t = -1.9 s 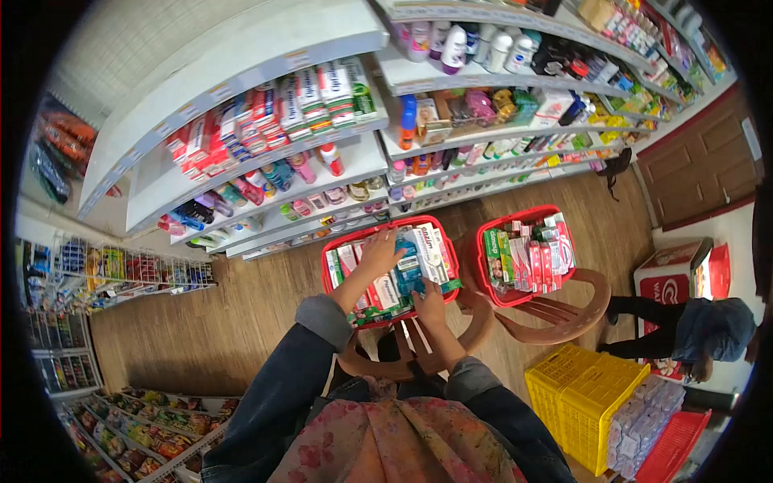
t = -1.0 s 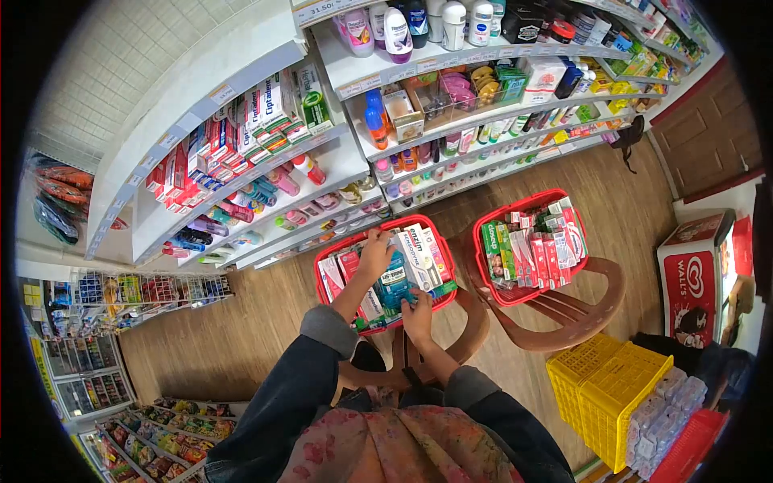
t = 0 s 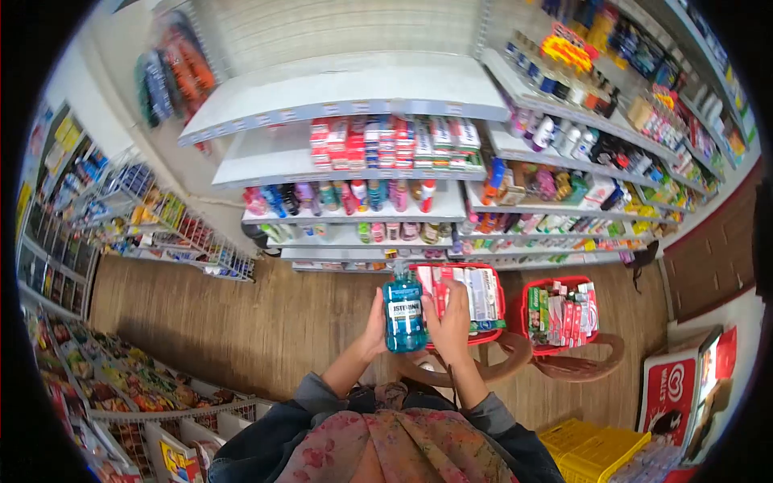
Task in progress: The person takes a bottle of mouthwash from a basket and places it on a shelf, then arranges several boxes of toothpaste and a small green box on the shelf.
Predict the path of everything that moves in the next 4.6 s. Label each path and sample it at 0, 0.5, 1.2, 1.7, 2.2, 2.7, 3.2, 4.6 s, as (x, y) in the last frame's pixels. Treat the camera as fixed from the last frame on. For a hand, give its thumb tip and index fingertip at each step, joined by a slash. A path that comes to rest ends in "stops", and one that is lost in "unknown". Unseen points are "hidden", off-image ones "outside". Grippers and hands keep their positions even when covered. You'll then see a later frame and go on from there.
blue Listerine mouthwash bottle: (405, 310) (245, 310) (206, 219) (183, 158) (170, 98) (208, 75) (221, 69) (219, 69)
left hand: (375, 283)/(418, 284) (221, 295)/(258, 285) (205, 211)/(206, 204) (185, 176)/(183, 158) (171, 110)/(170, 96) (209, 84)/(207, 74) (218, 83)/(218, 78) (166, 121)/(171, 114)
right hand: (427, 296)/(442, 284) (248, 370)/(235, 337) (214, 226)/(217, 212) (195, 162)/(200, 148) (177, 101)/(182, 91) (211, 79)/(216, 70) (226, 73)/(231, 64) (199, 89)/(199, 83)

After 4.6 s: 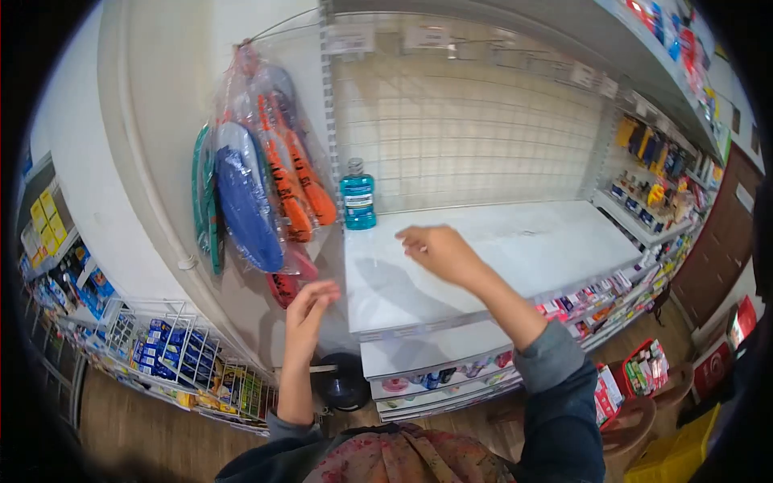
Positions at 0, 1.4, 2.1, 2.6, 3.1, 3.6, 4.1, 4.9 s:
red and white Pepsodent toothpaste box: (613, 390) (613, 390) (613, 390) (616, 390) (624, 412) (587, 460) (538, 482) (526, 383)
left hand: (330, 295)/(334, 281) (593, 426)/(595, 422) (606, 415)/(598, 410) (613, 403)/(605, 404) (617, 410)/(616, 407) (577, 456)/(578, 451) (522, 480)/(518, 476) (528, 388)/(496, 378)
right hand: (410, 248)/(400, 234) (599, 439)/(600, 432) (615, 407)/(619, 394) (620, 402)/(619, 394) (633, 417)/(632, 392) (594, 466)/(589, 446) (557, 482)/(543, 472) (545, 394)/(532, 384)

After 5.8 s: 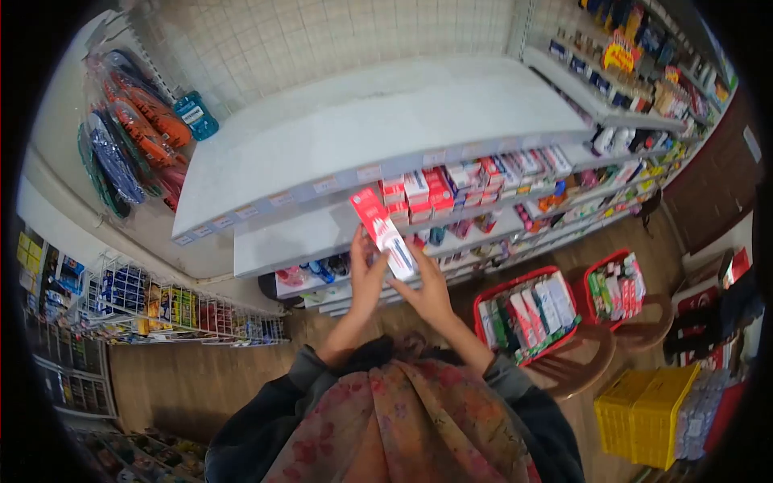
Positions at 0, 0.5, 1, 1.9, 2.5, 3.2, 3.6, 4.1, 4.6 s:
red and white Pepsodent toothpaste box: (384, 233) (364, 215) (370, 208) stops
left hand: (386, 249)/(360, 222) (360, 212)/(354, 201) (375, 235)/(370, 209) (367, 225)/(369, 204) (363, 255)/(365, 235) (480, 381)/(489, 369) (498, 350)/(502, 334) (509, 308)/(511, 287) (505, 312)/(513, 295)
right hand: (396, 277)/(413, 238) (375, 237)/(373, 221) (380, 234)/(382, 226) (381, 248)/(384, 219) (386, 278)/(392, 251) (504, 382)/(511, 368) (526, 366)/(538, 353) (525, 344)/(541, 337) (530, 345)/(542, 340)

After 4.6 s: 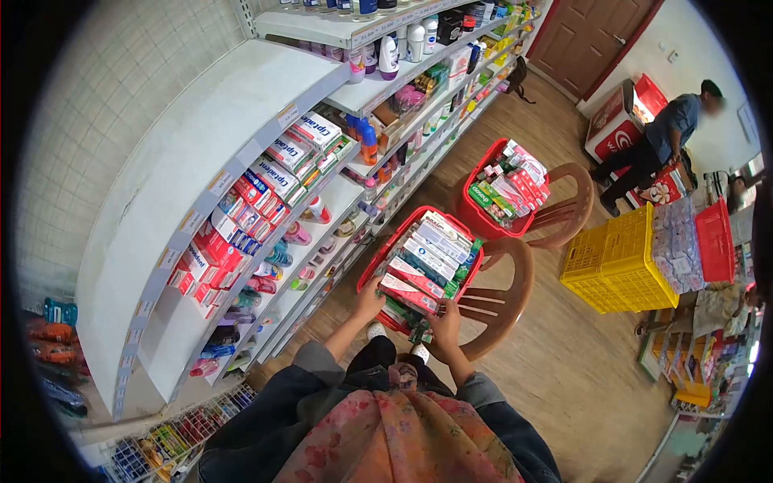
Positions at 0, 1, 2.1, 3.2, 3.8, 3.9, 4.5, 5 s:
red and white Pepsodent toothpaste box: (408, 293) (394, 346) (240, 411) (197, 316) (194, 303) (193, 299) stops
left hand: (384, 293)/(382, 272) (351, 364)/(353, 350) (205, 411)/(208, 400) (198, 331)/(185, 316) (204, 321)/(183, 303) (202, 317)/(182, 300) (205, 315)/(178, 297) (234, 346)/(217, 335)
right hand: (429, 310)/(440, 299) (363, 407)/(347, 377) (258, 420)/(249, 403) (219, 344)/(203, 327) (211, 320)/(197, 309) (213, 317)/(196, 306) (224, 323)/(196, 310) (290, 338)/(269, 323)

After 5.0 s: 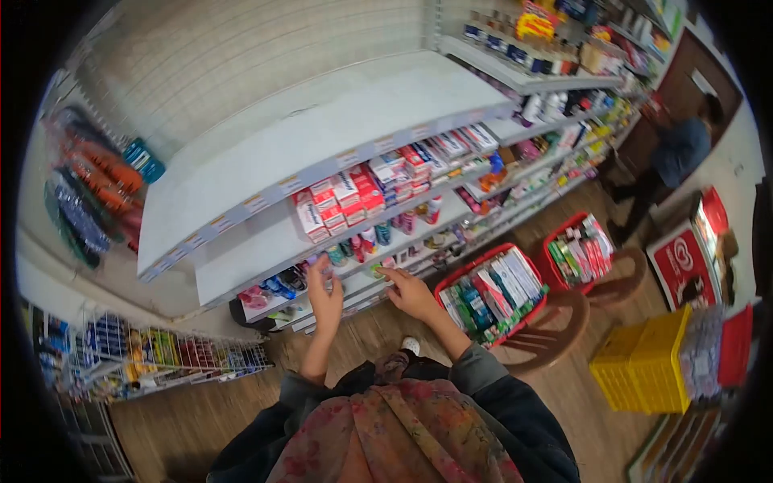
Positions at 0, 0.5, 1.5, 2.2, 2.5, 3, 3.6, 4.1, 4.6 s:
red and white Pepsodent toothpaste box: (490, 293) (490, 293) (489, 294) (458, 303) (427, 343) (335, 362) (312, 316) (305, 251) (313, 228)
left hand: (333, 272)/(326, 254) (425, 346)/(430, 332) (484, 282)/(477, 267) (443, 285)/(466, 285) (411, 318)/(431, 311) (317, 346)/(324, 340) (324, 339)/(299, 316) (310, 277)/(293, 252) (321, 254)/(300, 225)
right hand: (389, 288)/(380, 265) (456, 356)/(458, 338) (500, 314)/(509, 302) (490, 319)/(494, 296) (424, 347)/(429, 302) (340, 386)/(344, 347) (330, 342)/(326, 311) (319, 292)/(317, 249) (329, 256)/(329, 226)

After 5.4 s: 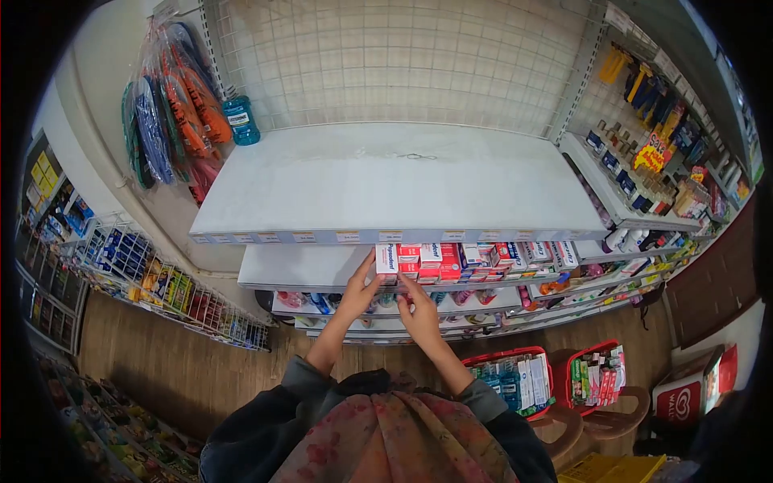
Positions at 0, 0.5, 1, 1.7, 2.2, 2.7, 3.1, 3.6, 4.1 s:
blue Listerine mouthwash bottle: (508, 384) (508, 384) (508, 384) (508, 384) (508, 392) (499, 388) (499, 389) (509, 388) (489, 369)
left hand: (383, 274)/(373, 246) (384, 275)/(373, 248) (391, 356)/(398, 346) (444, 433)/(451, 430) (505, 388)/(511, 377) (505, 371)/(514, 350) (506, 372)/(518, 359) (517, 364)/(526, 344) (492, 346)/(520, 358)
right hand: (400, 295)/(402, 271) (399, 308)/(404, 280) (421, 376)/(421, 363) (463, 441)/(471, 433) (512, 415)/(527, 405) (508, 412)/(527, 402) (510, 406)/(526, 401) (520, 405)/(530, 405) (542, 370)/(551, 358)

